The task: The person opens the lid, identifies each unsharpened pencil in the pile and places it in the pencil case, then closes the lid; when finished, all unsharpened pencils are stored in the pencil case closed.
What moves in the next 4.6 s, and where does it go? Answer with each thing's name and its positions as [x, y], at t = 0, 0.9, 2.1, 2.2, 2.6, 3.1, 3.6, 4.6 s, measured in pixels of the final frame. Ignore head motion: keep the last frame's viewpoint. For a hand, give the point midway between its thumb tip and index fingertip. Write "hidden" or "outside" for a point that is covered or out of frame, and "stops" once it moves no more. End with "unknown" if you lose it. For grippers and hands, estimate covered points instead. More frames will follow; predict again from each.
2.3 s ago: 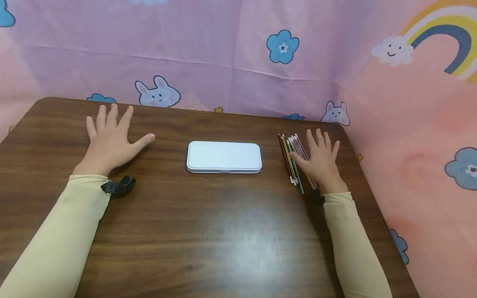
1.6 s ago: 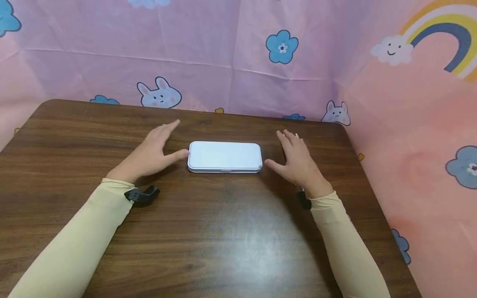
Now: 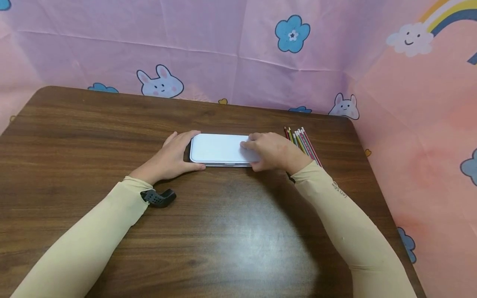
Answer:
white pencil case: [225, 150] [225, 150] [227, 137] stops
red striped pencil: [316, 155] [316, 155] [316, 155] [316, 155] [316, 155] [316, 155] [316, 154] [321, 145]
right hand: [240, 156] [241, 150] [255, 121] [254, 123] [254, 129] [306, 147] [315, 163] [325, 160]

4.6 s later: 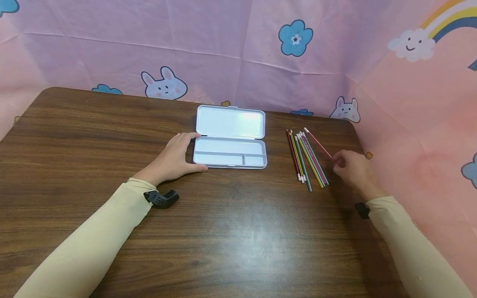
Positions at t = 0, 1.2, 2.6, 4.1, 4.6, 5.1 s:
red striped pencil: [322, 147] [228, 149] stops
green striped pencil: [316, 160] [316, 160] [316, 160] [319, 157] [323, 151] [263, 139]
right hand: [326, 163] [237, 149] [298, 150] [320, 169] [326, 163] [274, 149]

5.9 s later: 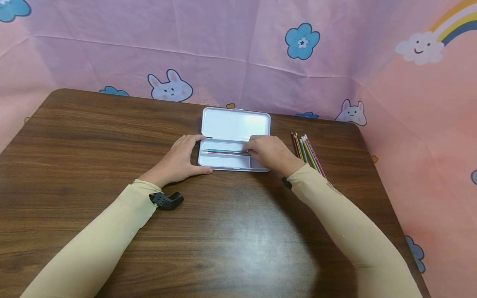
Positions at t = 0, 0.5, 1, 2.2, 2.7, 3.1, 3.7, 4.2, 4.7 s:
red striped pencil: hidden hidden hidden [319, 162] [320, 159] [321, 159] [322, 159] [322, 149] [251, 144]
right hand: [237, 151] [237, 152] [257, 147] [314, 168] [319, 171] [321, 172] [324, 173] [325, 165] [261, 151]

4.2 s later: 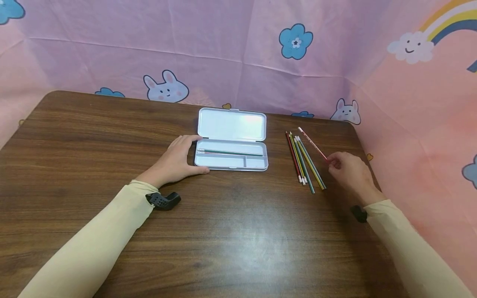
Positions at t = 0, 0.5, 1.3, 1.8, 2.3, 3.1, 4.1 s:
red striped pencil: [317, 147] [247, 143] [231, 149] stops
right hand: [320, 164] [257, 150] [237, 149] [242, 148] [311, 162] [310, 169] [316, 169]

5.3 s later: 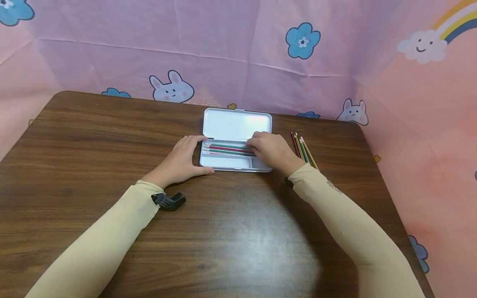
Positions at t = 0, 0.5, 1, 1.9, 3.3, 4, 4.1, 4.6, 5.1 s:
yellow striped pencil: hidden hidden hidden [316, 166] [314, 161] [254, 145] [242, 147] [235, 152] [237, 153]
right hand: [241, 148] [240, 149] [252, 149] [313, 170] [315, 175] [266, 155] [256, 153] [243, 153] [245, 151]

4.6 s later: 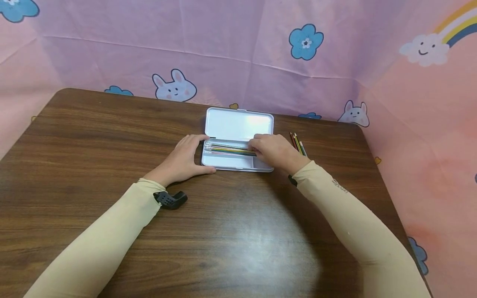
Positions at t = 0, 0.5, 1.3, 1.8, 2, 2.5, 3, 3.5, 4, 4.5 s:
green striped pencil: hidden hidden [313, 169] [315, 169] [316, 169] [315, 164] [315, 164] [286, 140] [239, 144] [238, 146]
right hand: [245, 152] [247, 150] [306, 169] [309, 171] [311, 173] [315, 175] [315, 175] [292, 150] [250, 145] [242, 147]

